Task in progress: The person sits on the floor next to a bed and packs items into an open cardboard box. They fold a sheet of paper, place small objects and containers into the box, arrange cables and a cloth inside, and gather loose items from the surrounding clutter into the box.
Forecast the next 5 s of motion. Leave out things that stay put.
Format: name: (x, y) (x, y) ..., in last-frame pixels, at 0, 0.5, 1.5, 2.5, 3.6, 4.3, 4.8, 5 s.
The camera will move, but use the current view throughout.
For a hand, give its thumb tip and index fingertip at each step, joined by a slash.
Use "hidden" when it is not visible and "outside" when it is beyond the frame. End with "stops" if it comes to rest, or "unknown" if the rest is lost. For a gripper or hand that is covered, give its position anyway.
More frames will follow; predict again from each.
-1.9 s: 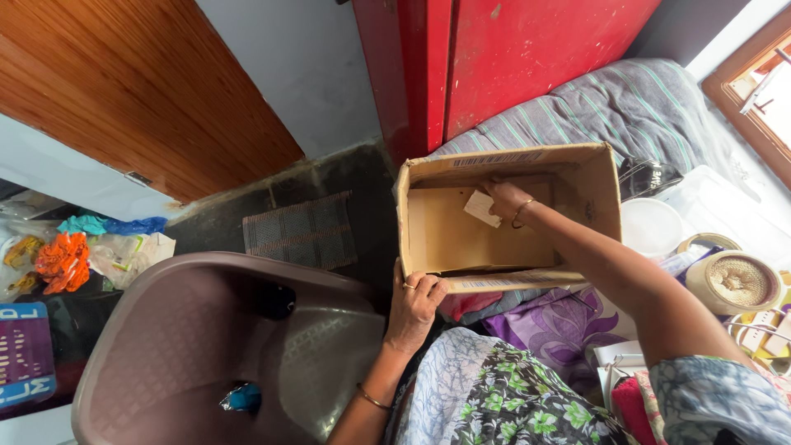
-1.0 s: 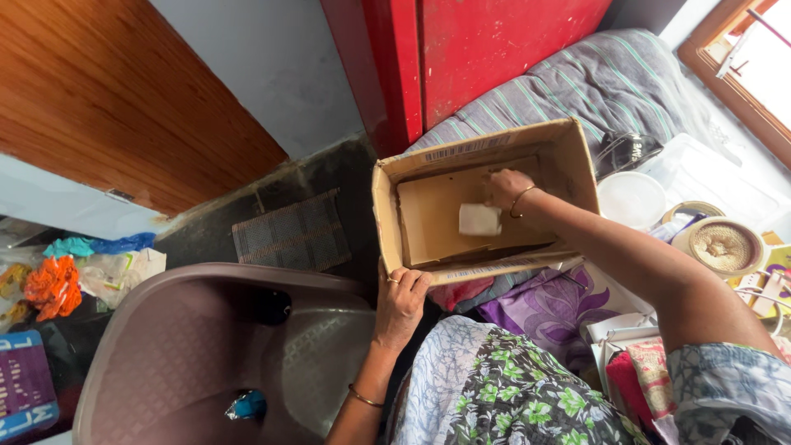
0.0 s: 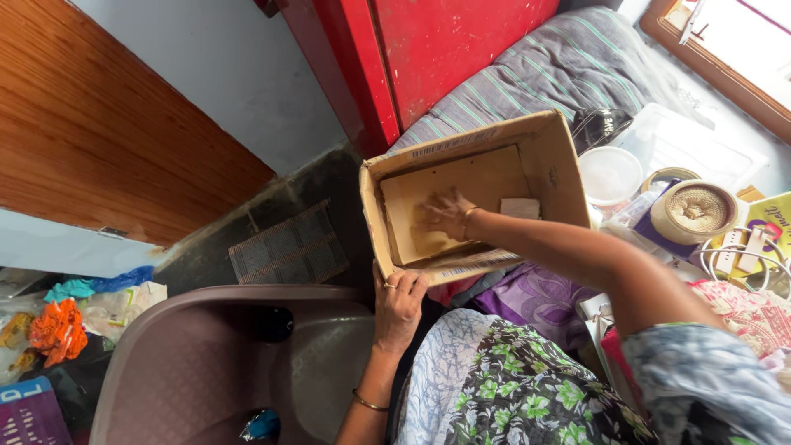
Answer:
open cardboard box: (472, 198) (477, 196) (422, 158) (429, 163) (458, 168) (444, 160) (443, 161) (451, 165)
round beige lidded container: (693, 211) (693, 211) (693, 211) (667, 190) (500, 143) stops
flat purple plastic case: (655, 230) (655, 230) (655, 230) (655, 230) (655, 230) (655, 230) (663, 207) (673, 204)
left hand: (418, 287)/(424, 274) (414, 279)/(420, 269) (386, 238)/(374, 201) (381, 271)/(347, 236) (429, 248)/(431, 236) (416, 240)/(408, 216) (404, 243)/(407, 228) (405, 249)/(410, 234)
right hand: (452, 237)/(416, 230) (494, 224)/(486, 221) (656, 227)/(687, 177) (634, 233)/(677, 165) (491, 135)/(487, 130) (639, 216)/(656, 163) (616, 262)/(645, 180) (628, 254)/(659, 175)

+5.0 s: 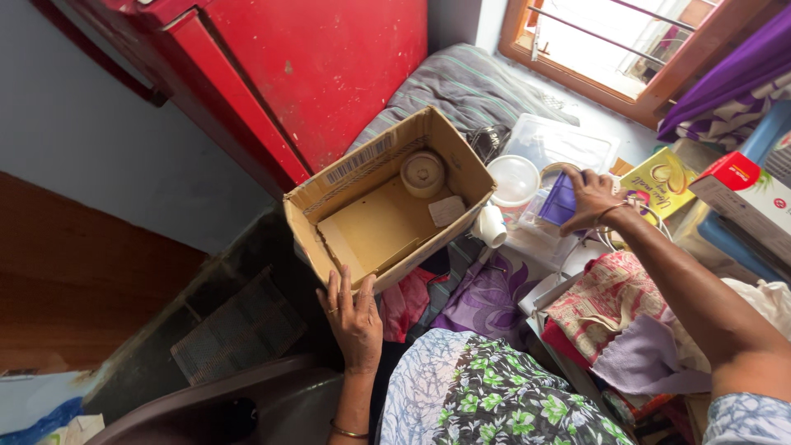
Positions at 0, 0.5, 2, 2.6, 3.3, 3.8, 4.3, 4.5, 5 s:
flat purple plastic case: (562, 200) (526, 140) (366, 213) (355, 225) (357, 225) (363, 221) (365, 214) (370, 212) (373, 230)
small clear box with blue label: (544, 220) (544, 220) (544, 220) (544, 220) (552, 197) (455, 130) (448, 187) stops
left hand: (369, 291)/(370, 275) (375, 294)/(377, 278) (363, 228)/(346, 226) (347, 252)/(333, 242) (350, 250)/(338, 242) (360, 245)/(346, 237) (369, 240)/(356, 233) (371, 238)/(359, 230) (367, 256)/(354, 248)
right hand: (563, 238)/(564, 166) (530, 167)/(536, 91) (370, 256)/(362, 182) (551, 201)/(549, 175) (550, 221)/(562, 195) (478, 157)/(464, 114) (452, 185)/(434, 170) (448, 178)/(431, 168) (545, 147)/(543, 130)

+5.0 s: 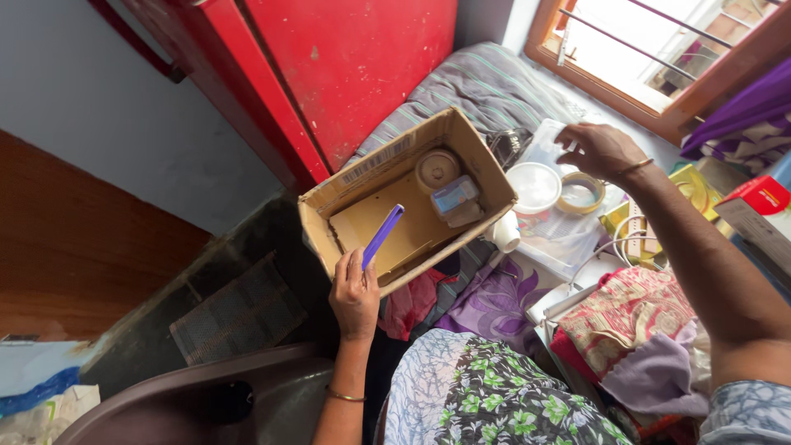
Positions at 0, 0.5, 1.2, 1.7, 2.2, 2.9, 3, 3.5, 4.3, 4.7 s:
flat purple plastic case: (382, 237) (391, 247) (389, 254) (394, 250) (396, 250) (390, 253) (390, 253) (388, 249) (378, 242) (382, 241)
roll of tape: (580, 193) (577, 192) (503, 140) (435, 170) stops
round translucent white tub: (533, 188) (533, 188) (533, 188) (533, 188) (533, 188) (533, 188) (533, 188) (551, 178) (400, 207) (402, 208)
left hand: (372, 257)/(360, 248) (380, 271)/(369, 261) (384, 277)/(371, 268) (388, 271)/(377, 263) (390, 272)/(379, 262) (382, 274)/(371, 265) (380, 273)/(369, 265) (381, 272)/(370, 263) (381, 265)/(370, 261) (384, 265)/(372, 260)
right hand: (557, 162)/(556, 145) (577, 206)/(575, 204) (525, 168)/(520, 160) (449, 174)/(452, 176) (445, 177)/(446, 180) (533, 157)/(533, 145) (543, 185)/(556, 163) (567, 168)/(574, 173) (422, 187)/(424, 182) (414, 180)/(414, 171)

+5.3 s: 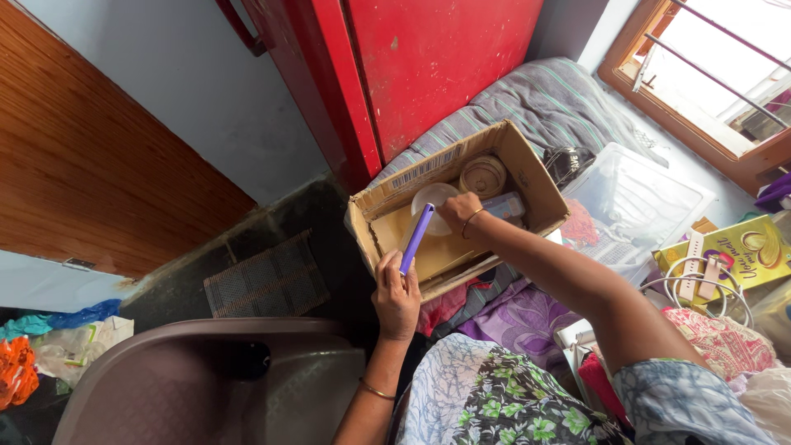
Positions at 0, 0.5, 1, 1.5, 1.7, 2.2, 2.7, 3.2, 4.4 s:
open cardboard box: (457, 210) (457, 210) (457, 210) (457, 210) (444, 202) (440, 185) (445, 192) (452, 204) (452, 205)
flat purple plastic case: (417, 237) (428, 242) (480, 248) (483, 221) (479, 212) (487, 225) (495, 235) stops
wire head massager and dark sunglasses: (566, 164) (566, 164) (566, 164) (566, 164) (566, 164) (566, 164) (566, 164) (566, 164) (613, 150)
left hand: (412, 261)/(402, 252) (416, 257)/(408, 249) (430, 270)/(407, 247) (430, 270)/(418, 261) (455, 304)/(434, 294) (451, 298)/(437, 291) (441, 297)/(423, 288) (411, 301)/(393, 291) (407, 296)/(390, 294)
right hand: (446, 222)/(443, 215) (450, 243)/(434, 226) (497, 234)/(492, 234) (504, 212)/(499, 206) (507, 206)/(497, 199) (514, 223)/(508, 216) (527, 204)/(512, 199) (581, 178)/(578, 170) (570, 155)/(572, 157)

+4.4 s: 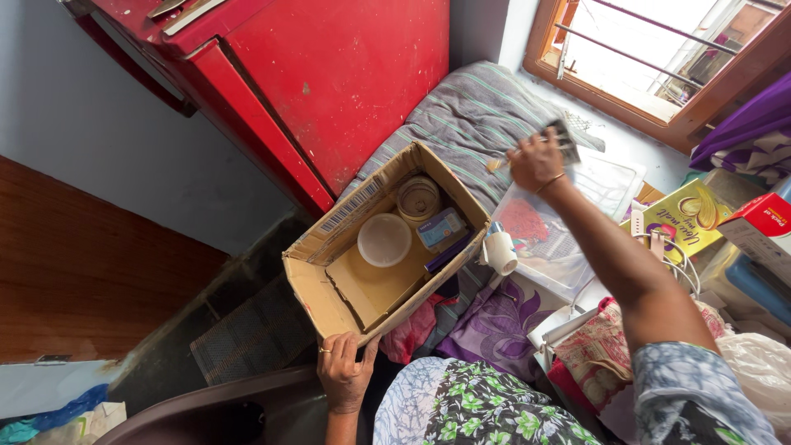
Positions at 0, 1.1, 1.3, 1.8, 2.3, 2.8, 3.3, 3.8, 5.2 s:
open cardboard box: (387, 245) (384, 248) (387, 247) (397, 245) (400, 241) (401, 240) (402, 239) (403, 237) (408, 234)
wire head massager and dark sunglasses: (548, 145) (583, 137) (528, 148) (427, 213) (414, 230) (408, 195) (408, 191) (398, 199) (402, 193)
left hand: (376, 335)/(358, 337) (375, 337)/(358, 340) (377, 338)/(361, 340) (387, 334)/(370, 339) (390, 331)/(373, 336) (391, 330)/(373, 337) (391, 331)/(374, 334) (392, 328)/(374, 328) (396, 327)/(379, 326)
right hand: (511, 156)/(514, 157) (628, 90)/(621, 90) (607, 89)/(597, 88) (458, 159)/(449, 154) (445, 187)/(438, 185) (437, 165)/(436, 157) (432, 156)/(427, 149) (411, 173)/(413, 161) (398, 220)/(381, 199)

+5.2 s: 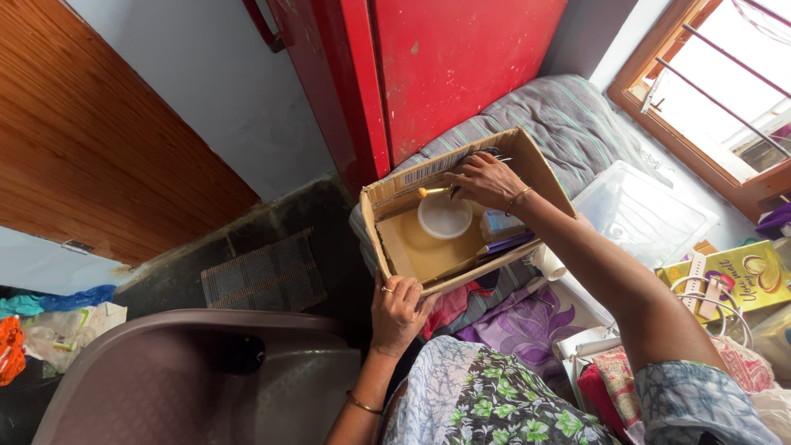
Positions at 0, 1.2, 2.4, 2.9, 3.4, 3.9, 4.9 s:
wire head massager and dark sunglasses: (471, 173) (467, 179) (468, 172) (468, 172) (468, 165) (476, 167) (445, 178)
white and blue plug-in mosquito repellent: (550, 263) (550, 263) (535, 257) (623, 208) (577, 176) (566, 163) (509, 164)
left hand: (435, 296)/(420, 289) (430, 295)/(418, 284) (429, 297)/(414, 277) (451, 242)/(453, 200) (479, 204)/(478, 187) (461, 182)/(467, 179) (431, 192)/(431, 189)
right hand: (456, 199)/(445, 174) (474, 220)/(451, 185) (518, 274)/(538, 219) (608, 221)/(639, 169) (571, 188)/(597, 139) (578, 131)/(556, 138) (503, 181)/(498, 149)

